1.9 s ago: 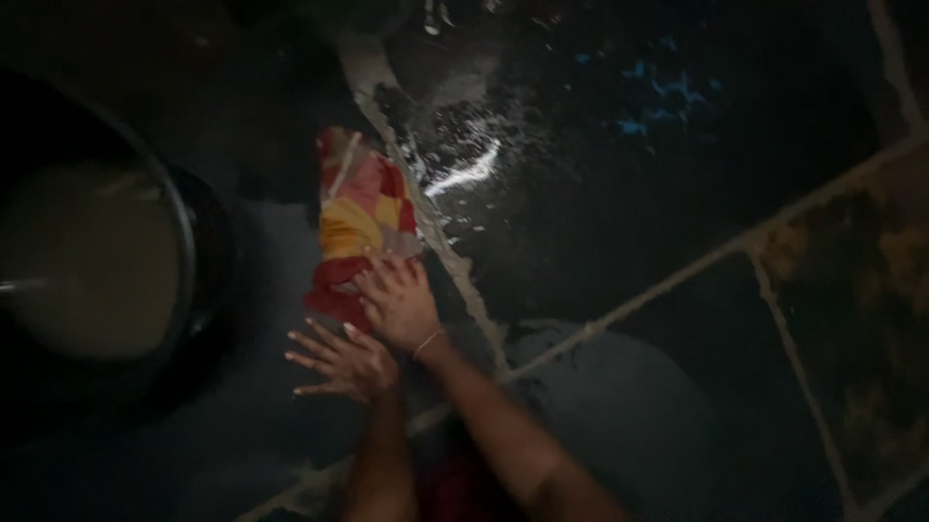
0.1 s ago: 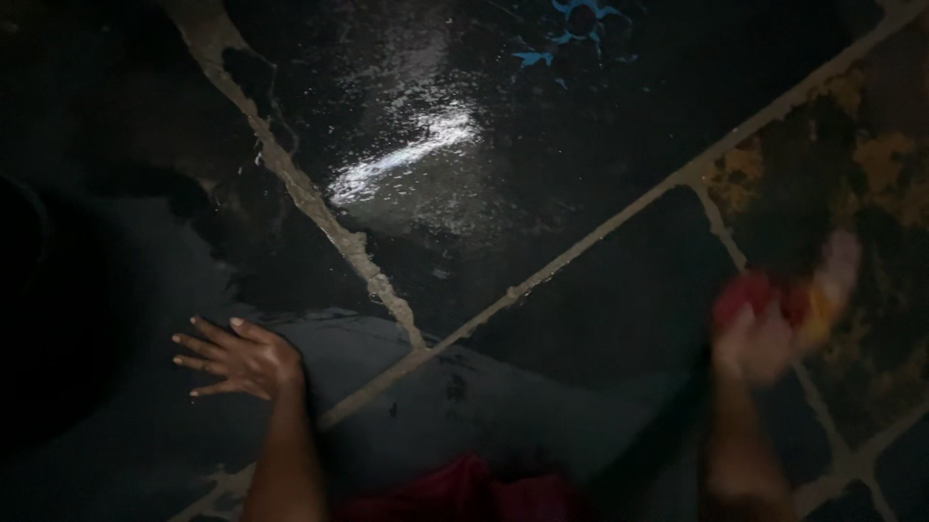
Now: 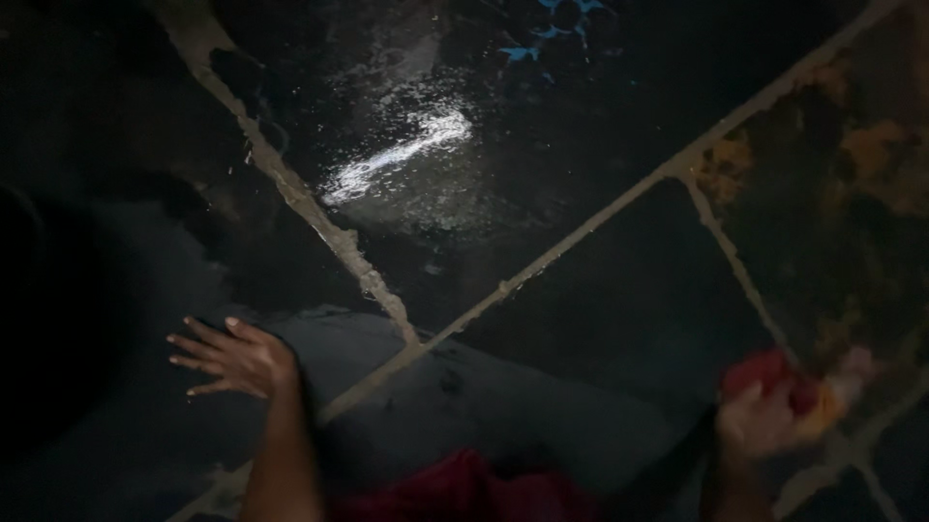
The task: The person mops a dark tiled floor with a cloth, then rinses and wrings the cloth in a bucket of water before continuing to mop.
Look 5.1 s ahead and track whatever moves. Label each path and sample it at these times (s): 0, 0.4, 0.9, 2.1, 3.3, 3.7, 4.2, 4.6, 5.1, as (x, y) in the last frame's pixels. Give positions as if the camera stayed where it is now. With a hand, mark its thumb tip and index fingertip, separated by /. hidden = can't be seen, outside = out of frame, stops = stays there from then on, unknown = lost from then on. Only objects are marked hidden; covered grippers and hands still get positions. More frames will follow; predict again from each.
red and yellow cloth: (806, 394) (702, 366) (588, 182) (604, 156) (744, 330) (478, 203) (748, 383) (665, 372) (281, 292)
left hand: (226, 319)/(185, 322) (447, 311)/(412, 288) (485, 308)/(438, 287) (490, 308)/(443, 286) (483, 305)/(441, 283) (485, 312)/(442, 287) (476, 309)/(436, 285) (345, 357)/(321, 338) (276, 390)/(240, 379)
right hand: (750, 371)/(767, 373) (633, 360)/(659, 349) (561, 250)/(579, 230) (569, 214)/(578, 191) (683, 328)/(724, 328) (457, 278)/(456, 233) (710, 401)/(747, 390) (604, 388)/(636, 367) (296, 359)/(269, 332)

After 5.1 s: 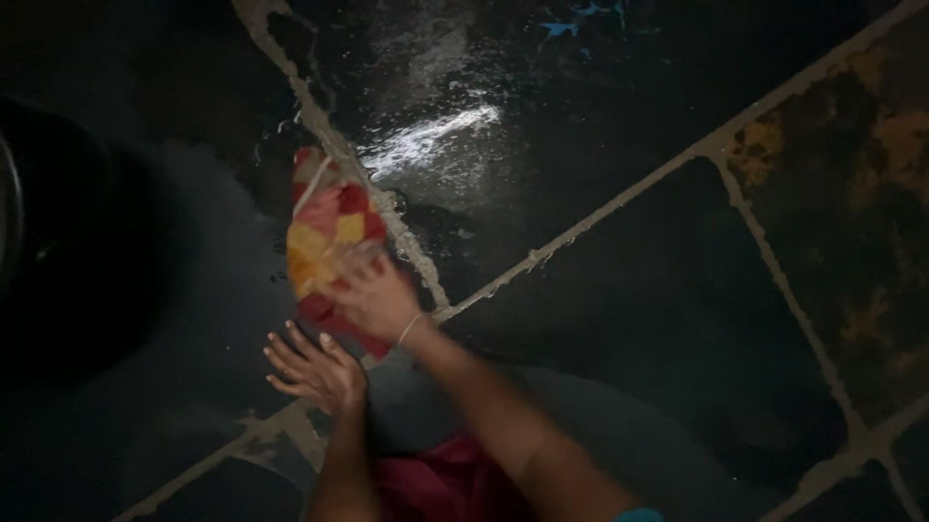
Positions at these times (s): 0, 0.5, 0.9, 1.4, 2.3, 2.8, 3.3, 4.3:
red and yellow cloth: (332, 239) (678, 242) (706, 434) (504, 258) (736, 472) (456, 236) (561, 206) (621, 415)
left hand: (321, 334)/(287, 323) (317, 337)/(285, 323) (318, 335)/(283, 320) (317, 335)/(283, 319) (323, 335)/(288, 319) (327, 335)/(290, 320) (326, 334)/(289, 319) (287, 386)/(259, 366)
right hand: (343, 305)/(319, 276) (643, 267)/(687, 247) (654, 386)/(700, 395) (447, 282)/(472, 254) (687, 468)/(723, 464) (412, 312)/(419, 282) (571, 255)/(563, 229) (559, 419)/(586, 405)

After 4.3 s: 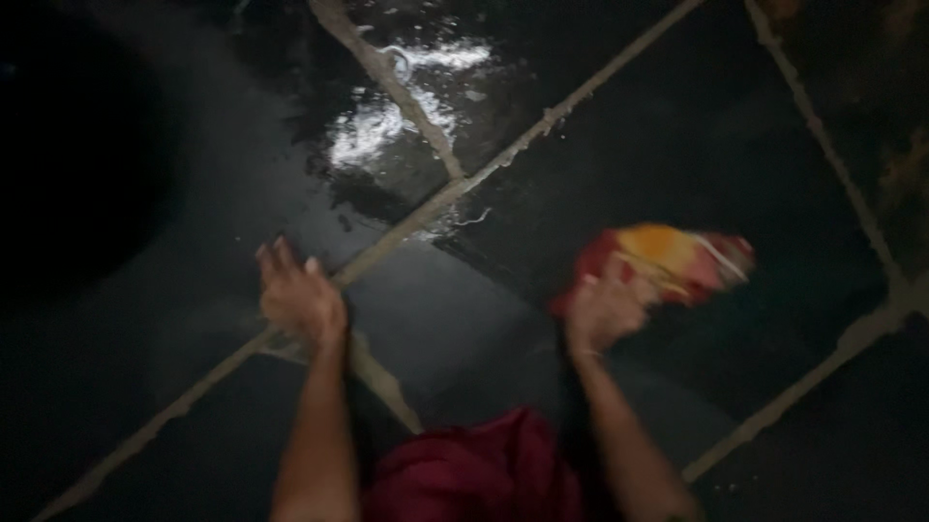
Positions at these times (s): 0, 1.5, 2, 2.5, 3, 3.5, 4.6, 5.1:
red and yellow cloth: (656, 261) (680, 312) (292, 260) (591, 245) (602, 339) (372, 258) (376, 187) (333, 162)
left hand: (306, 262)/(273, 246) (227, 338)/(184, 337) stops
right hand: (591, 279)/(619, 257) (619, 313)/(653, 294) (277, 337)/(256, 305) (561, 287)/(588, 259) (540, 339)/(576, 321) (367, 322)/(357, 292) (336, 277)/(344, 228) (369, 216)/(345, 183)

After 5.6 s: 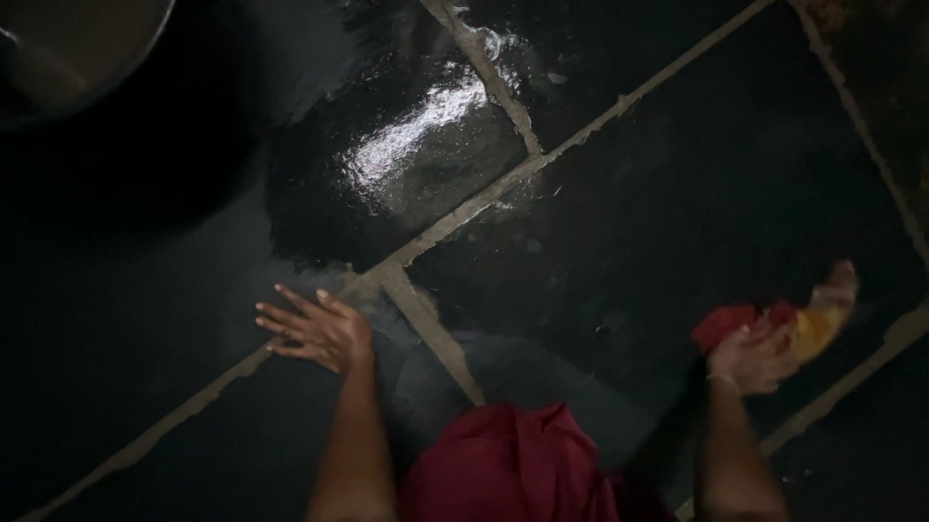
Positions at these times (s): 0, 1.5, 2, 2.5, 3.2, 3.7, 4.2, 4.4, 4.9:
red and yellow cloth: (791, 325) (434, 297) (432, 300) (441, 319) (769, 446) outside outside outside outside
black bucket: (70, 46) hidden (103, 160) (267, 292) (486, 499) outside outside (552, 513) outside
left hand: (317, 291)/(275, 286) (156, 103)/(143, 88) (197, 154)/(190, 152) (372, 359)/(346, 356) outside outside outside outside outside
right hand: (735, 324)/(784, 320) (409, 368)/(410, 332) (412, 369)/(411, 333) (419, 382)/(418, 349) (724, 469)/(755, 450) outside outside outside outside

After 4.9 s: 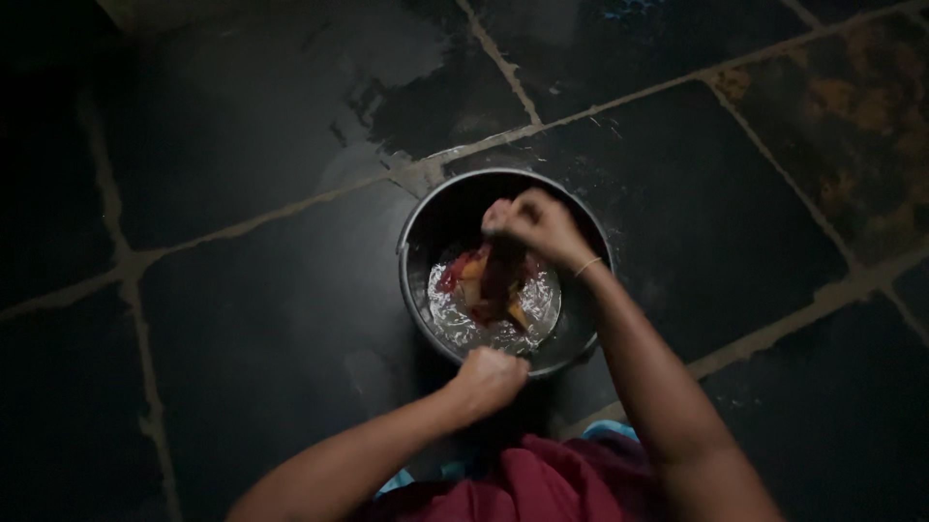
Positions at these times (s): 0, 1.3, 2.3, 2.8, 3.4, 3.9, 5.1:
red and yellow cloth: (491, 278) (489, 323) (496, 320) (491, 331) (620, 243) (538, 268) (560, 256)
black bucket: (505, 274) (513, 316) stops
left hand: (514, 377)/(511, 377) (468, 278)/(458, 273) (467, 280)/(461, 273) (484, 314)/(487, 250) (508, 331)/(517, 303) (521, 259)/(551, 185) (570, 258)/(581, 219)
right hand: (507, 223)/(512, 221) (505, 305)/(504, 300) (503, 293)/(506, 276) (511, 308)/(523, 297) (678, 181)/(669, 170) (539, 314)/(551, 292) (516, 300)/(513, 275)

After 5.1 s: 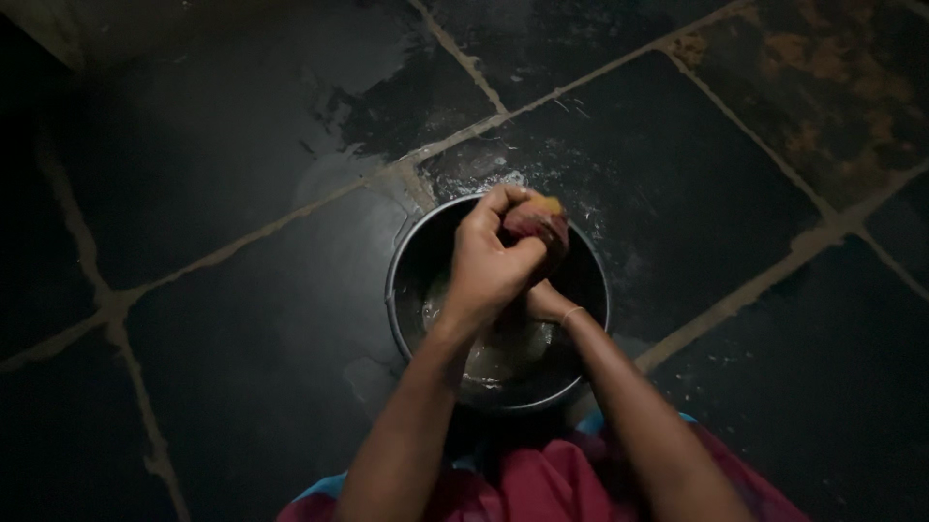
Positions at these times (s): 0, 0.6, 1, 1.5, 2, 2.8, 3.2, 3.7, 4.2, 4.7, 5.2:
red and yellow cloth: (534, 241) (481, 287) (514, 279) (498, 267) (475, 265) (527, 284) (508, 277) (522, 273) (553, 278) (522, 292) (514, 294)
left hand: (536, 239)/(542, 200) (442, 229)/(423, 221) (489, 263)/(500, 272) (446, 271)/(502, 271) (487, 264)/(501, 262) (538, 313)/(541, 298) (540, 315)/(503, 287) (531, 301)/(545, 296) (561, 308)/(579, 297) (556, 333)/(537, 292) (545, 318)/(497, 285)
right hand: (501, 290)/(496, 266) (515, 308)/(505, 269) (524, 278)/(512, 230) (516, 229)/(544, 195) (531, 250)/(518, 257) (505, 253)/(501, 201) (488, 261)/(509, 219) (536, 227)/(521, 205) (554, 242)/(516, 179) (503, 282)/(487, 227) (501, 256)/(504, 241)

